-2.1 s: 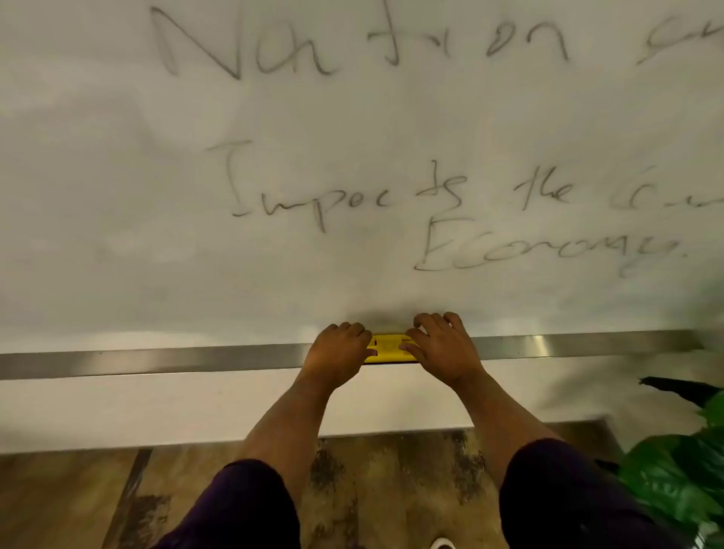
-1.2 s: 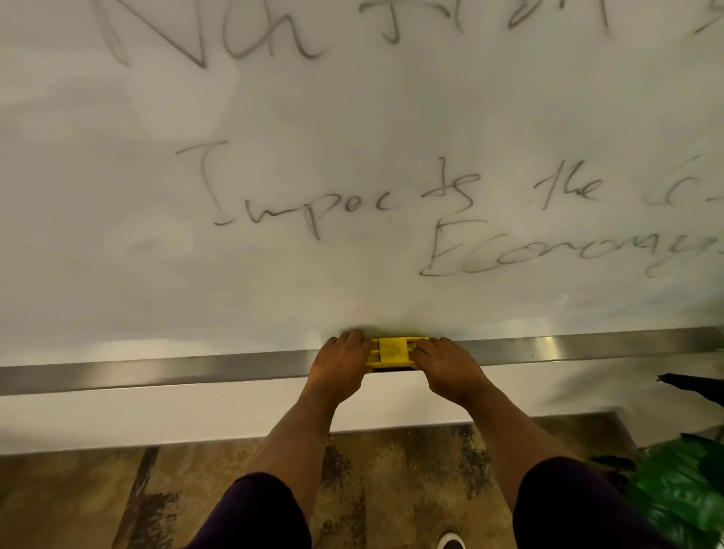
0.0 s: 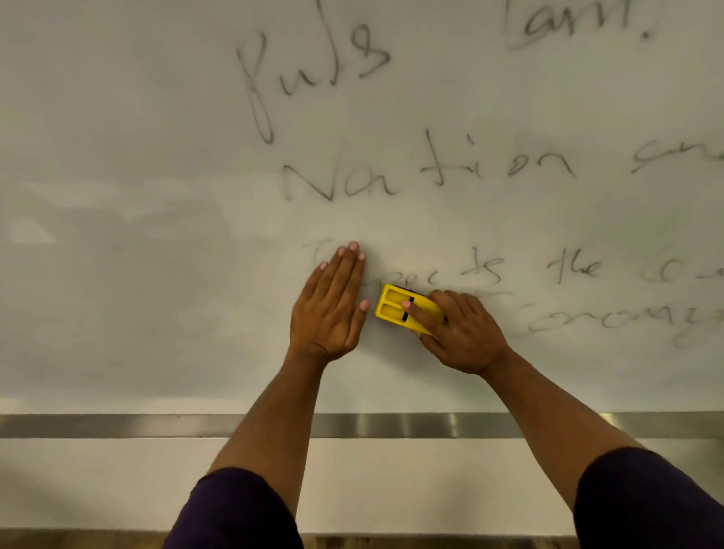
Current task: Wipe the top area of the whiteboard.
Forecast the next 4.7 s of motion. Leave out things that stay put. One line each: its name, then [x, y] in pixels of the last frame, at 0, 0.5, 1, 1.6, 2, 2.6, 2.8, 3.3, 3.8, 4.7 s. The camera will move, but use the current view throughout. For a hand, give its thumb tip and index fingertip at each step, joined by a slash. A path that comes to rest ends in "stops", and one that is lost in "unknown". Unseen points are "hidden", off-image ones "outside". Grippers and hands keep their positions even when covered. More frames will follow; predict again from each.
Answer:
yellow whiteboard eraser: [424, 314] [391, 171] outside outside outside outside outside outside outside outside
left hand: [360, 296]/[353, 253] [292, 154]/[269, 90] outside outside outside outside outside outside outside outside
right hand: [419, 325]/[412, 295] [383, 183]/[375, 137] outside outside outside outside outside outside outside outside

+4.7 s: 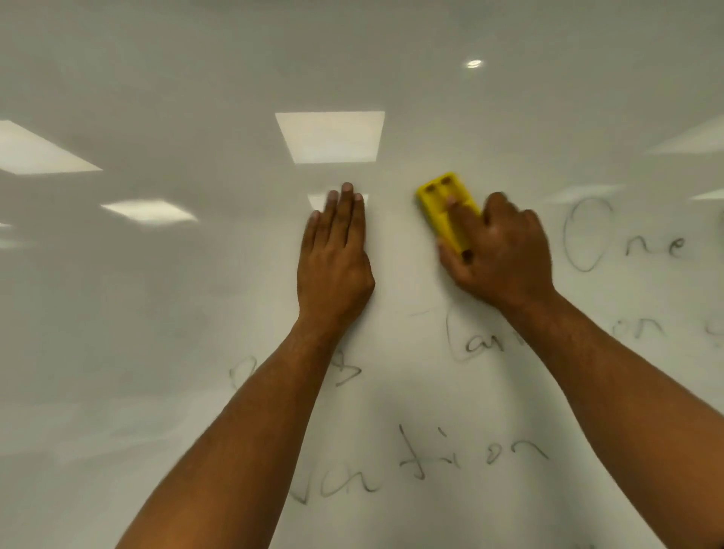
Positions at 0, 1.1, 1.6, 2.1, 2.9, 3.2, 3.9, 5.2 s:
yellow whiteboard eraser: [456, 222] [531, 228] [573, 232] [599, 235] [674, 249] [690, 250] [703, 250] outside
left hand: [349, 247]/[351, 193] [414, 239]/[405, 186] [487, 248]/[493, 194] [512, 237]/[509, 182] [562, 226]/[563, 175] [576, 223]/[575, 172] [624, 222]/[627, 172] [705, 227]/[715, 177]
right hand: [446, 235]/[458, 194] [517, 239]/[536, 200] [555, 240]/[584, 206] [587, 246]/[614, 209] [656, 246]/[692, 224] [673, 244]/[712, 230] [696, 265]/[718, 223] outside

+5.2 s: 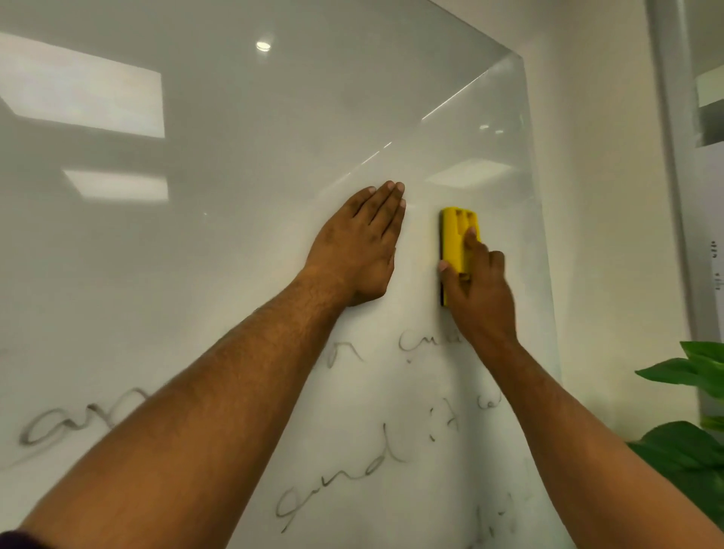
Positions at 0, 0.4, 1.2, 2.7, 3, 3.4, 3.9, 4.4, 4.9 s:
yellow whiteboard eraser: [460, 256] [490, 265] [486, 291] [485, 347] [464, 350] [439, 355] [421, 354] [392, 356] [329, 363]
left hand: [396, 238]/[403, 186] [412, 239]/[421, 192] [415, 243]/[425, 196] [416, 253]/[426, 209] [412, 258]/[426, 216] [387, 258]/[410, 223] [323, 227]/[352, 185] [281, 232]/[300, 173] [226, 206]/[231, 139]
right hand: [448, 262]/[477, 232] [480, 270]/[506, 247] [476, 295]/[500, 277] [479, 345]/[511, 338] [452, 353]/[487, 334] [428, 366]/[460, 332] [409, 366]/[443, 327] [382, 368]/[417, 333] [309, 377]/[351, 327]

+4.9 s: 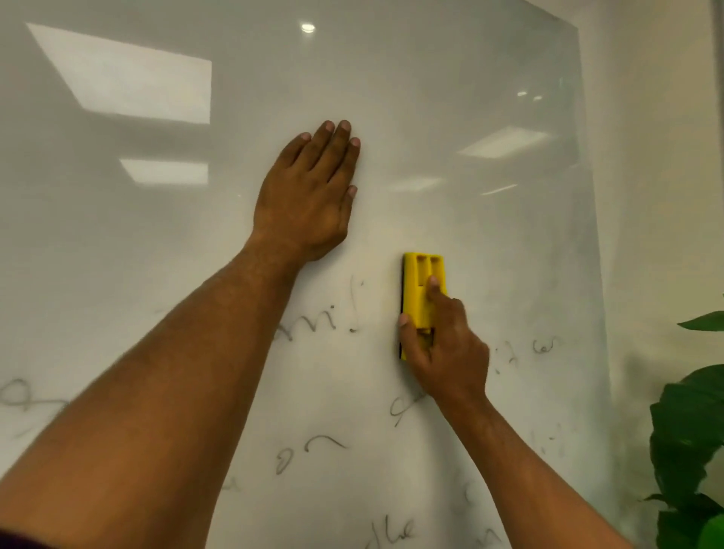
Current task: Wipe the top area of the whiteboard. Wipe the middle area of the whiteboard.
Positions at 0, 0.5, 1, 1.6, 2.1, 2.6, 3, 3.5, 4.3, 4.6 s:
yellow whiteboard eraser: [424, 306] [391, 307] [404, 293] [335, 311] [314, 301] [246, 316] [265, 307] [242, 295] [67, 387] [58, 352]
left hand: [354, 183]/[354, 130] [342, 193]/[347, 138] [330, 201]/[347, 153] [270, 195]/[292, 143] [236, 197]/[255, 142] [113, 185]/[135, 118] [91, 192]/[114, 120] outside/[17, 124] outside outside
right hand: [410, 315]/[439, 278] [375, 315]/[404, 274] [387, 302]/[423, 270] [307, 328]/[346, 278] [291, 320]/[322, 267] [237, 341]/[260, 279] [228, 331]/[269, 270] [216, 319]/[253, 259] [54, 420]/[63, 345] [44, 390]/[59, 313]

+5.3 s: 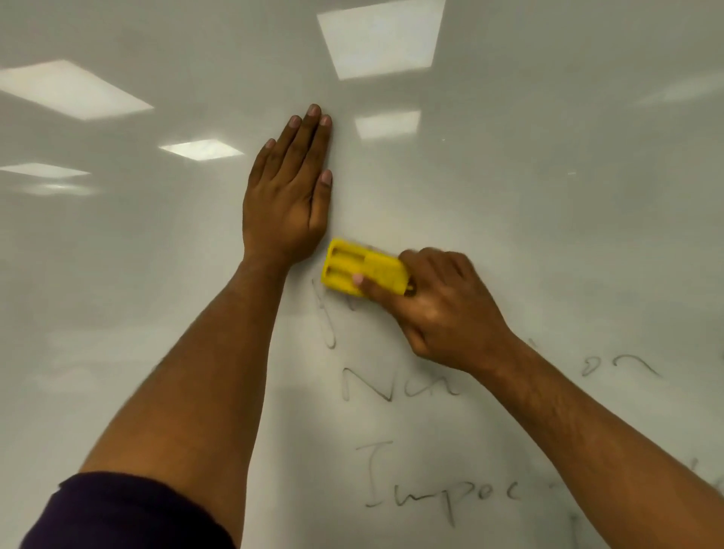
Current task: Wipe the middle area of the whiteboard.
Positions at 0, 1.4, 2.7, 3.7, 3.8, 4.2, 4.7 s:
yellow whiteboard eraser: [379, 273] [352, 320] [384, 356] [389, 413] [457, 367] [477, 373] [549, 366]
left hand: [318, 166]/[315, 114] [274, 217]/[255, 169] [279, 310]/[255, 269] [285, 337]/[296, 283] [308, 331]/[314, 283] [362, 335]/[357, 273] [421, 313]/[442, 262]
right hand: [399, 288]/[364, 258] [378, 327]/[342, 302] [396, 380]/[380, 345] [422, 417]/[385, 394] [455, 390]/[454, 353] [486, 395]/[493, 361] [547, 388]/[569, 354]

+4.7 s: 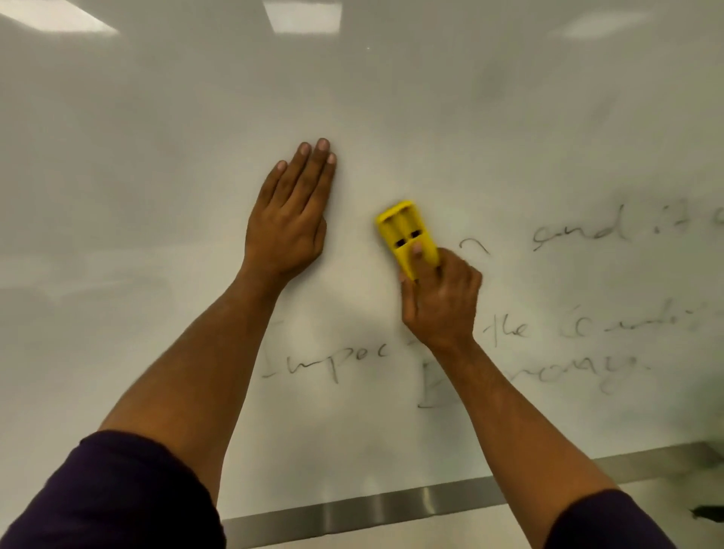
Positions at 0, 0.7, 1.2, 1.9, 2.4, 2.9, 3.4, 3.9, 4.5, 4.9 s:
yellow whiteboard eraser: [412, 248] [483, 251] [529, 244] [588, 229] [616, 225] [661, 217] [703, 228] outside outside [710, 272]
left hand: [305, 203]/[321, 149] [382, 199]/[405, 145] [434, 193]/[461, 146] [485, 190]/[518, 144] [539, 183]/[575, 143] [572, 181]/[610, 146] [598, 179]/[634, 134] [613, 176]/[649, 129] [627, 177]/[667, 133] [628, 181]/[669, 134]
right hand: [410, 267]/[425, 236] [466, 266]/[488, 229] [511, 260]/[539, 225] [574, 244]/[604, 210] [602, 242]/[629, 211] [646, 236]/[682, 204] [684, 238]/outside [722, 224]/outside [723, 233]/outside [691, 274]/outside

